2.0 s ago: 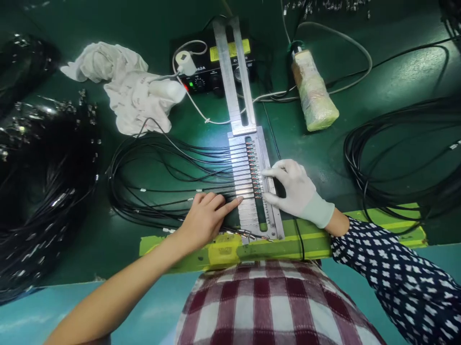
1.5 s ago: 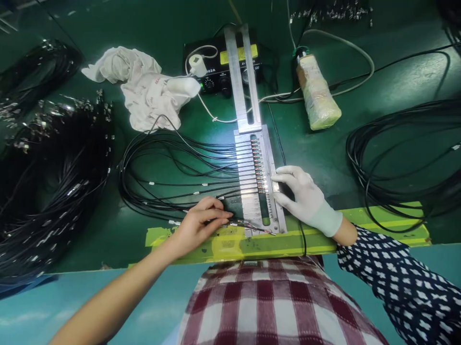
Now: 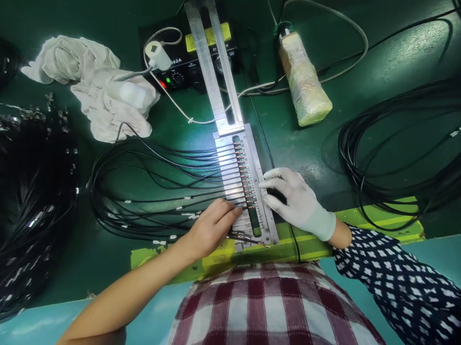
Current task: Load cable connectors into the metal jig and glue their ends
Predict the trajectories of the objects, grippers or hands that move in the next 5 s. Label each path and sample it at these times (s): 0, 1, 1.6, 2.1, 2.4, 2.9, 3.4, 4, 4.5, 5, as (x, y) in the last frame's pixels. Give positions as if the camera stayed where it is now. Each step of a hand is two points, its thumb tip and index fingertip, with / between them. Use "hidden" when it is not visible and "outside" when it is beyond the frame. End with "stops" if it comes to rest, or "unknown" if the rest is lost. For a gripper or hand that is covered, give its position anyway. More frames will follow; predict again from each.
black cable with metal connector: hidden (216, 233) (223, 217) (226, 215) (226, 217) (224, 216) (225, 217) hidden hidden hidden
black cable with metal connector: hidden hidden hidden hidden hidden hidden (217, 237) (212, 213) (218, 220) (206, 225)
left hand: (233, 218)/(245, 210) (217, 236)/(222, 230) (222, 222)/(239, 214) (226, 228)/(242, 215) (227, 225)/(242, 214) (219, 226)/(238, 214) (223, 242)/(228, 238) (213, 223)/(218, 214) (221, 223)/(232, 221) (205, 228)/(214, 226)
right hand: (265, 194)/(260, 187) (267, 194)/(260, 187) (265, 193)/(260, 188) (266, 193)/(261, 188) (266, 191)/(261, 188) (267, 190)/(261, 187) (260, 202)/(252, 193) (261, 183)/(256, 181) (262, 179)/(256, 178) (261, 177)/(256, 178)

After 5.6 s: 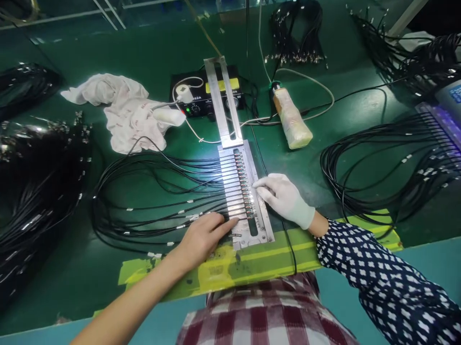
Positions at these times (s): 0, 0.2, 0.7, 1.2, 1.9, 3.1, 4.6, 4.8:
black cable with metal connector: hidden hidden hidden (220, 238) (217, 244) (225, 222) (229, 225) (229, 225)
left hand: (219, 228)/(236, 219) (220, 227)/(236, 219) (215, 231)/(231, 221) (225, 243)/(230, 238) (222, 244)/(226, 239) (228, 235)/(236, 225) (231, 231)/(247, 222) (235, 228)/(249, 220)
right hand: (258, 188)/(253, 189) (258, 187)/(254, 190) (258, 188)/(254, 189) (261, 203)/(255, 201) (233, 244)/(236, 249) (265, 195)/(259, 193) stops

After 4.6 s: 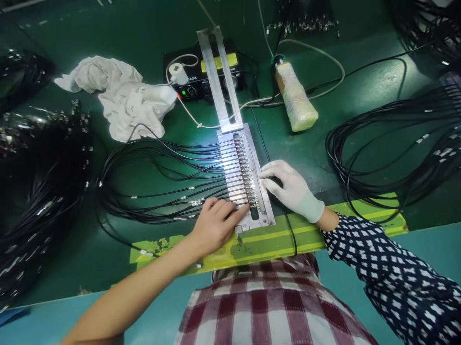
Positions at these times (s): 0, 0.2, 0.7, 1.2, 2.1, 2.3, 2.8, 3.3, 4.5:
plastic-wrapped brown syringe sleeve: (295, 97) (295, 97) (295, 97) (295, 97) (295, 97) (295, 97) (295, 97) (289, 80) (272, 190)
glue syringe with green cap: (279, 60) (279, 60) (279, 60) (279, 60) (279, 60) (279, 60) (279, 60) (279, 57) (414, 133)
black cable with metal connector: (133, 248) (133, 248) (146, 258) (206, 223) (218, 215) (218, 215) (220, 214) hidden hidden
left hand: (233, 215)/(248, 207) (237, 212)/(250, 204) (157, 259)/(162, 260) (213, 224)/(229, 215) (222, 223)/(238, 215) (220, 225)/(236, 215) (232, 226)/(245, 215) (231, 222)/(247, 215) (246, 225)/(269, 182)
right hand: (265, 178)/(259, 178) (265, 180)/(259, 179) (264, 181)/(259, 181) (266, 183)/(260, 182) (266, 181)/(260, 180) (266, 182)/(260, 180) (265, 183)/(260, 183) (279, 90)/(295, 67) outside/(418, 106)

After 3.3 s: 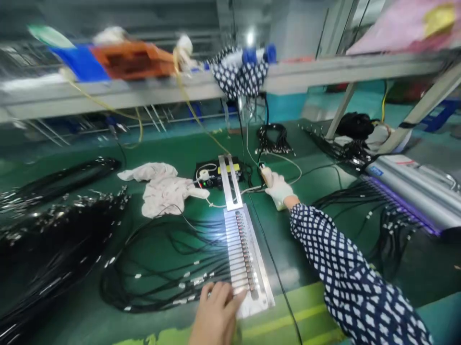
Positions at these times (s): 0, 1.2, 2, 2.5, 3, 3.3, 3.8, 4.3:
plastic-wrapped brown syringe sleeve: (269, 178) (264, 254) (271, 179) stops
glue syringe with green cap: (262, 167) (338, 212) (324, 214) (273, 203) (269, 214) (268, 212) stops
left hand: (230, 301)/(247, 290) (246, 275)/(262, 247) (236, 205)/(236, 207) (228, 213)/(227, 214) stops
right hand: (264, 184)/(271, 172) (367, 197)/(328, 199) (310, 211)/(306, 206) (257, 201)/(252, 200) (251, 219)/(247, 212) stops

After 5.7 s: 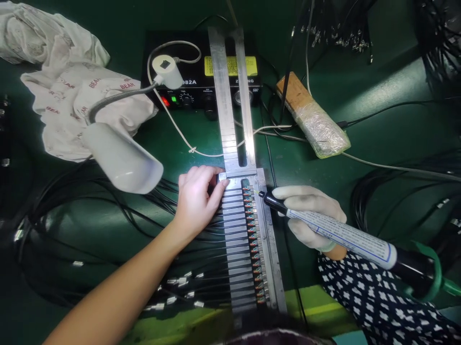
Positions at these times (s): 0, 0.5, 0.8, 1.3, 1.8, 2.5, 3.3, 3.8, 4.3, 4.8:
glue syringe with green cap: (347, 239) (337, 234) (338, 235) (341, 237) (338, 233) (343, 242) (346, 243) (348, 245) (344, 256) (347, 258)
right hand: (286, 215)/(286, 204) (277, 215)/(275, 205) (278, 215)/(275, 206) (278, 217)/(276, 206) (280, 213)/(278, 203) (282, 219)/(277, 213) (282, 224)/(279, 215) (284, 222)/(283, 211) (281, 230)/(278, 221) (284, 234)/(279, 224)

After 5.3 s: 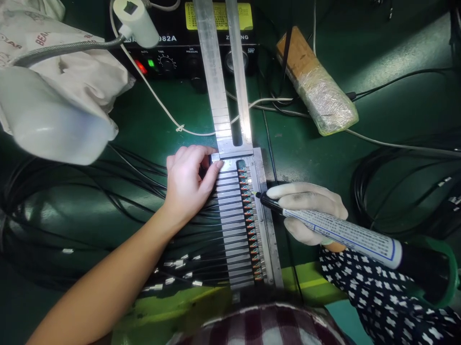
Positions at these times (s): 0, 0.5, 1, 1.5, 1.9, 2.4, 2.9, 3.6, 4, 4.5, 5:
glue syringe with green cap: (353, 238) (348, 232) (353, 250) (353, 248) (357, 250) (354, 244) (368, 264) (356, 258) (359, 260) (356, 256) (371, 276)
right hand: (283, 214)/(279, 206) (281, 210)/(277, 198) (282, 222)/(279, 214) (281, 221)/(278, 212) (285, 223)/(281, 216) (281, 219)/(279, 213) (288, 229)/(287, 219) (284, 227)/(280, 221) (285, 226)/(281, 225) (283, 226)/(279, 222) (290, 237)/(290, 234)

